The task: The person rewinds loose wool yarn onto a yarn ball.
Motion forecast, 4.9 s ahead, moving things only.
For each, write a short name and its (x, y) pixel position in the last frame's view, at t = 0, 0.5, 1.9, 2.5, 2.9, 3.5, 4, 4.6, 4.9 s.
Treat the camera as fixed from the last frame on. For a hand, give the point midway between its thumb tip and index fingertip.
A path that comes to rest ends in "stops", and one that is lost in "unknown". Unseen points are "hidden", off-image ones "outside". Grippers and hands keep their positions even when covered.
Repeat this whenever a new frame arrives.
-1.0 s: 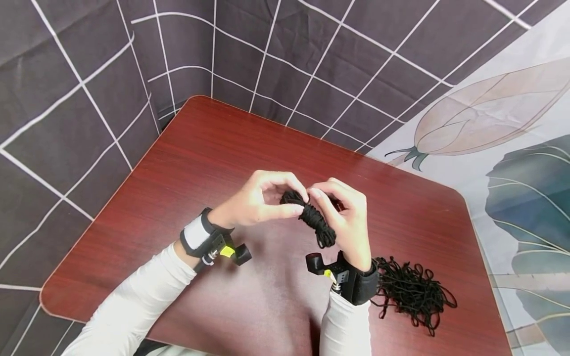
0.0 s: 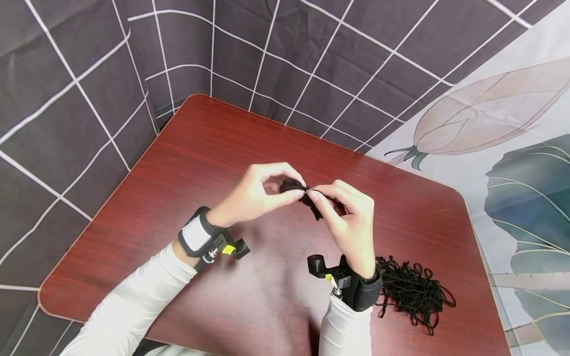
black wound yarn bundle: (302, 195) (316, 207) (308, 211) (301, 180) (297, 175) (312, 215) (295, 163) (303, 196) (311, 212)
left hand: (307, 192) (306, 198) (308, 202) (292, 169) (296, 171) (307, 202) (284, 157) (305, 191) (307, 202)
right hand: (313, 196) (313, 187) (323, 188) (282, 196) (288, 205) (315, 188) (284, 187) (313, 192) (319, 187)

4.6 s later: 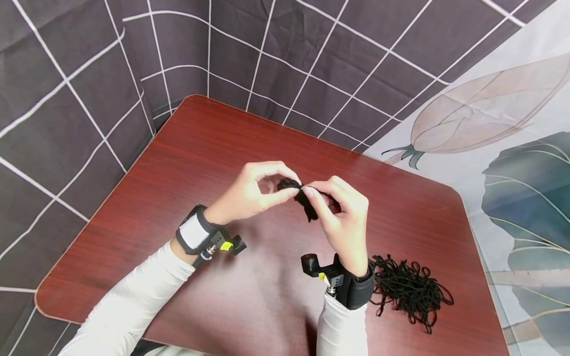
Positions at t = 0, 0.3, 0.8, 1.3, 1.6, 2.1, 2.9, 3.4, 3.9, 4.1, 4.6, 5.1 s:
black wound yarn bundle: (299, 195) (306, 211) (298, 180) (293, 177) (303, 199) (311, 206) (298, 183) (309, 218) (300, 173) (293, 167) (305, 213) (303, 185)
left hand: (301, 190) (303, 201) (287, 168) (297, 175) (303, 193) (301, 195) (298, 181) (302, 206) (287, 168) (285, 162) (301, 204) (289, 174)
right hand: (309, 190) (315, 186) (286, 186) (287, 197) (314, 193) (310, 187) (307, 196) (312, 192) (285, 190) (282, 198) (315, 197) (295, 192)

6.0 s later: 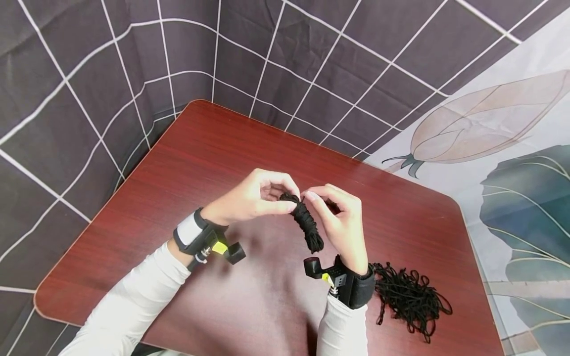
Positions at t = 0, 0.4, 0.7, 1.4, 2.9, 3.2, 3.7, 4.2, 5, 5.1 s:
black wound yarn bundle: (304, 219) (304, 187) (296, 175) (309, 211) (304, 182) (294, 180) (308, 220) (301, 176) (308, 207) (306, 196)
left hand: (300, 204) (292, 176) (291, 171) (301, 197) (290, 175) (293, 177) (303, 208) (289, 172) (297, 193) (292, 183)
right hand: (308, 196) (292, 199) (292, 205) (310, 196) (292, 197) (293, 204) (312, 200) (291, 202) (313, 196) (309, 196)

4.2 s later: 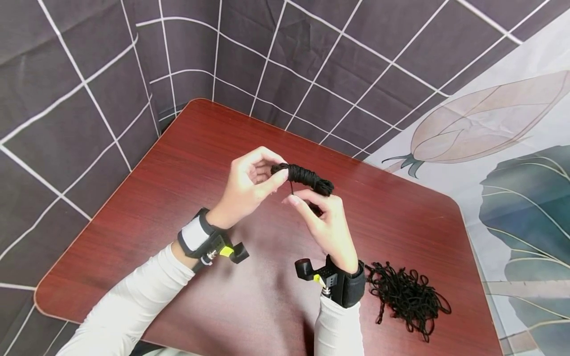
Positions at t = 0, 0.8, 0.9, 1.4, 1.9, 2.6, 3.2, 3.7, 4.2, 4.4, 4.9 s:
black wound yarn bundle: (302, 175) (309, 206) (306, 195) (295, 174) (303, 199) (301, 197) (290, 180) (295, 198) (283, 174) (289, 193) (285, 176)
left hand: (290, 171) (297, 192) (293, 182) (288, 169) (303, 191) (301, 192) (299, 180) (304, 198) (295, 176) (301, 194) (295, 177)
right hand: (292, 201) (314, 195) (309, 195) (297, 203) (319, 194) (316, 192) (313, 204) (315, 194) (305, 199) (318, 197) (305, 197)

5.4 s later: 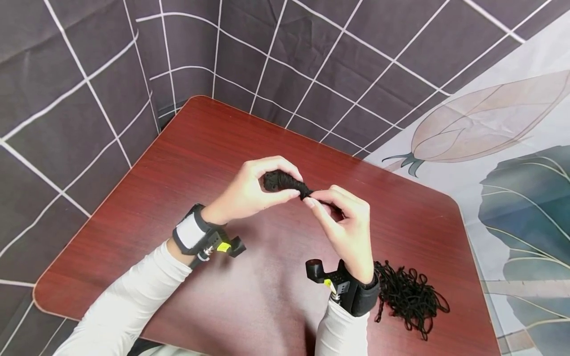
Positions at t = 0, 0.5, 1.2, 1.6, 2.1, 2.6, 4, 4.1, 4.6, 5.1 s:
black wound yarn bundle: (288, 184) (291, 185) (291, 191) (292, 189) (286, 176) (294, 196) (295, 200) (294, 197) (287, 177) (292, 186)
left hand: (302, 187) (301, 186) (304, 195) (301, 191) (297, 174) (306, 200) (306, 204) (305, 201) (296, 175) (304, 189)
right hand: (311, 202) (314, 194) (315, 202) (318, 195) (300, 204) (321, 200) (322, 198) (319, 196) (301, 201) (322, 201)

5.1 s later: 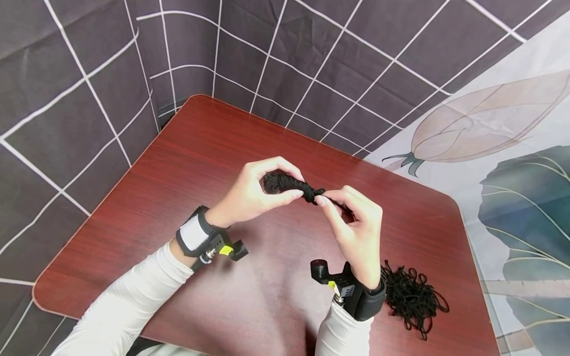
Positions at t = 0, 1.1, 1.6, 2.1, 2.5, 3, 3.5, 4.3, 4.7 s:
black wound yarn bundle: (292, 185) (284, 171) (294, 193) (288, 181) (288, 179) (294, 195) (283, 172) (293, 194) (286, 176)
left hand: (304, 188) (292, 168) (305, 197) (297, 181) (300, 181) (304, 197) (294, 170) (302, 196) (296, 175)
right hand: (322, 200) (298, 198) (326, 193) (306, 196) (304, 205) (318, 192) (296, 204) (313, 196) (297, 204)

